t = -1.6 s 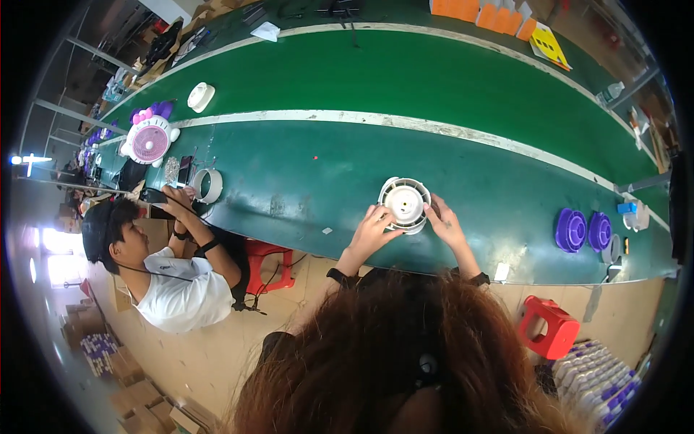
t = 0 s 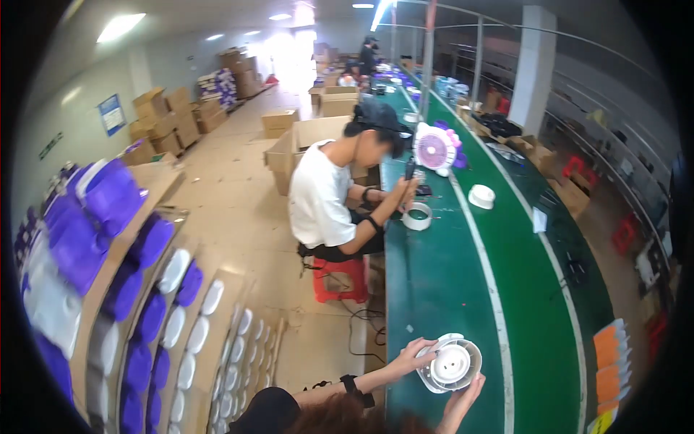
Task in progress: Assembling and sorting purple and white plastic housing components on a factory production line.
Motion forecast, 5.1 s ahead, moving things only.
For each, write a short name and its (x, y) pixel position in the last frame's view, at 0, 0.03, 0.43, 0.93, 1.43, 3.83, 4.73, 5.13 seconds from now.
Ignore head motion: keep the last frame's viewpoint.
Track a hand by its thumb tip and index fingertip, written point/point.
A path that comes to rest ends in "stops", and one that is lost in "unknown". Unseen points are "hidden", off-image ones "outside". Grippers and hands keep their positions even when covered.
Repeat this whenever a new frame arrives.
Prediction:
white plastic ring: (455, 363) (450, 363) (372, 371) (205, 430) hidden hidden hidden hidden
white round housing base: (448, 363) (442, 364) (356, 375) outside hidden hidden hidden hidden
left hand: (433, 355)/(435, 341) (428, 358)/(430, 343) (320, 377)/(327, 362) outside unknown
right hand: (480, 375)/(472, 370) (477, 376)/(468, 372) (411, 365)/(395, 357) (251, 418)/(228, 401) unknown

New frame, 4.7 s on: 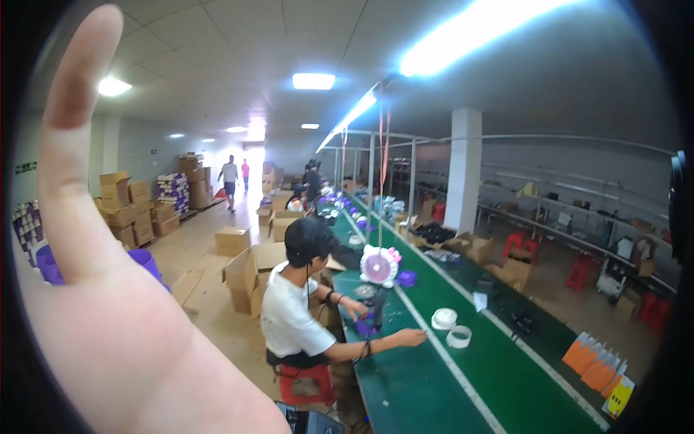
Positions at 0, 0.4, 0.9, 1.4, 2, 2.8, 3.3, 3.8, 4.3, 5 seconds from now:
left hand: (341, 374)/(115, 224) (300, 382)/(159, 278) (222, 404)/(111, 320) outside/(285, 420) outside outside outside outside stops

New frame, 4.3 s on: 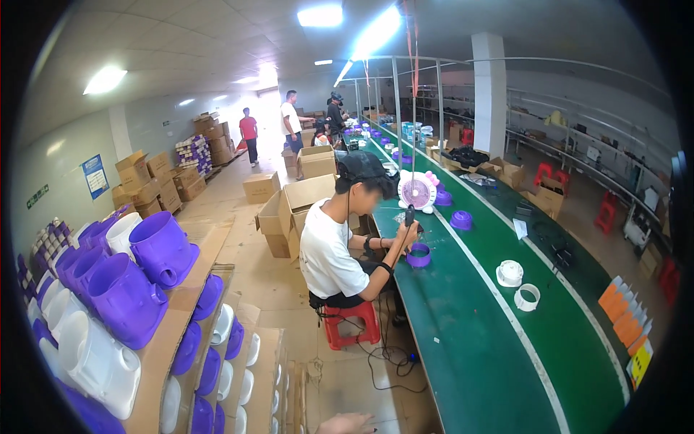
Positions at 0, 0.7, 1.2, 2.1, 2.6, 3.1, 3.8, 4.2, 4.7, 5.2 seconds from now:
white plastic ring: (527, 297) (527, 297) (527, 297) (527, 297) (527, 297) (527, 297) (527, 297) (527, 297) (527, 297) (551, 347)
white round housing base: (510, 273) (510, 273) (510, 273) (510, 273) (510, 273) (510, 273) (510, 273) (510, 273) (554, 218) (557, 233)
left hand: (375, 431)/(369, 416) (378, 433)/(372, 417) (377, 433)/(371, 417) (374, 432)/(369, 417) outside/(368, 420) (394, 432)/(396, 419) (465, 404)/(470, 390) (496, 344)/(503, 331) (524, 325)/(533, 305) (523, 330)/(536, 314)
right hand: outside outside outside outside outside outside (485, 418)/(486, 418) (517, 416)/(520, 416) (537, 361)/(550, 349) (542, 356)/(545, 357)

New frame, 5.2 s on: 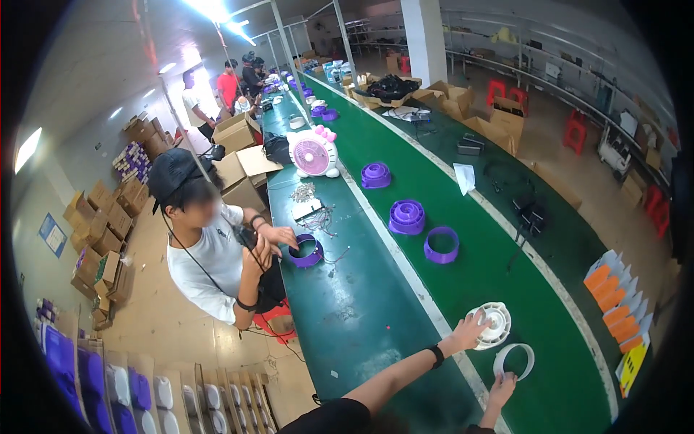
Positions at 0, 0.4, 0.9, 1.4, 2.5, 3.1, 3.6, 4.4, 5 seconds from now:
white plastic ring: (514, 362) (486, 426) outside outside outside outside hidden hidden outside
white round housing base: (489, 324) (454, 384) outside outside outside outside hidden hidden outside
purple plastic ring: (441, 245) (441, 245) (441, 245) (441, 245) (441, 245) (441, 245) (441, 245) (463, 349) outside
purple round housing base: (407, 217) (407, 217) (407, 217) (407, 217) (407, 217) (407, 217) (428, 256) (433, 319) outside
left hand: (473, 341)/(491, 321) (441, 391)/(455, 375) outside/(417, 431) (405, 431)/(417, 416) outside/(455, 432) (420, 328)/(415, 323) (431, 280)/(433, 262) (430, 334)/(430, 327) outside/(395, 432)
right hand: (500, 375)/(504, 375) (479, 430)/(484, 429) outside outside outside (472, 431)/(491, 424) (453, 329)/(468, 307) (465, 366)/(469, 366) outside

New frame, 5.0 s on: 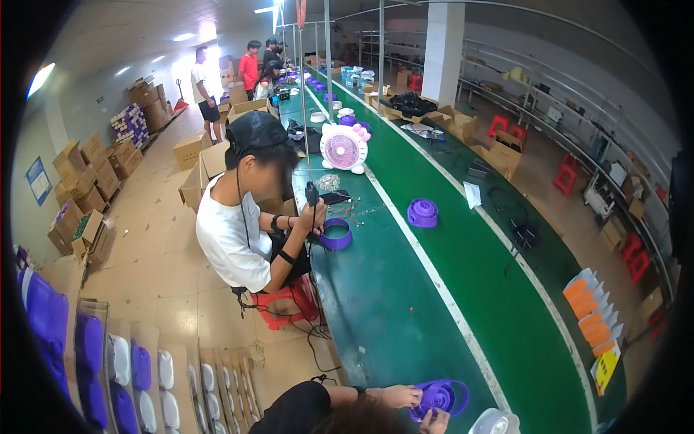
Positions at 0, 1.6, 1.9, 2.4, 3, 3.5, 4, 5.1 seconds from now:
white plastic ring: (498, 425) (498, 425) (498, 425) (498, 425) (498, 425) (498, 425) (498, 425) (476, 420)
white round housing base: (492, 427) (492, 427) (492, 427) (492, 427) (492, 427) (492, 427) (492, 427) (472, 420)
purple plastic ring: (447, 398) (440, 401) (440, 403) (444, 399) (442, 402) (439, 401) (438, 399) (416, 409)
purple round housing base: (432, 400) (436, 408) (436, 409) (445, 407) (447, 412) (443, 409) (444, 409) (427, 416)
left hand: (411, 407)/(416, 404) (433, 389)/(430, 380) (434, 391)/(435, 378) (436, 384)/(434, 375) (437, 383)/(433, 377) (420, 380)/(427, 377) (425, 376)/(434, 374) (400, 386)/(401, 385)
right hand: (433, 411)/(439, 409) (455, 407)/(456, 404) (456, 409)/(455, 403) (459, 402)/(459, 397) (458, 406)/(455, 402) (458, 423)/(458, 418) outside outside/(481, 433)

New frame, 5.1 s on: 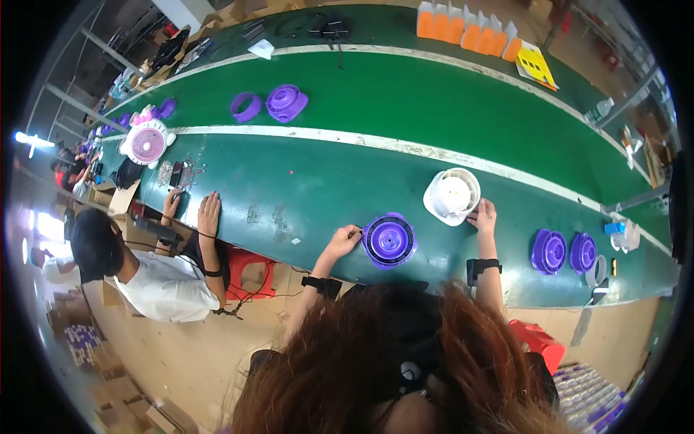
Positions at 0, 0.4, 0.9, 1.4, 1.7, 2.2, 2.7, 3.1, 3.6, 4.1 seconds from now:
white plastic ring: (455, 193) (456, 194) (450, 196) (406, 199) (322, 285) (314, 309) (422, 182) (447, 189) (449, 205) (446, 210)
white round housing base: (451, 197) (454, 200) (449, 205) (409, 212) (334, 295) (327, 316) (424, 194) (448, 198) (448, 210) (444, 214)
purple plastic ring: (389, 239) (387, 237) (388, 244) (346, 293) (306, 408) outside (346, 338) (379, 248) (385, 203) (382, 200)
purple round housing base: (388, 242) (386, 242) (386, 250) (352, 300) (319, 410) outside (352, 341) (381, 255) (384, 208) (382, 204)
left hand: (360, 234)/(361, 232) (358, 237)/(359, 235) (359, 259)/(361, 247) (343, 334)/(332, 319) outside/(321, 426) outside (362, 375)/(344, 364) (366, 280)/(360, 268) (364, 227)/(359, 215) (366, 221)/(361, 212)
right hand: (480, 200)/(476, 198) (480, 199)/(478, 199) (476, 202)/(475, 195) (444, 214)/(436, 208) (383, 279)/(363, 269) (363, 295)/(350, 291) (447, 199)/(441, 193) (466, 209)/(462, 203) (463, 224)/(464, 214) (459, 231)/(460, 225)

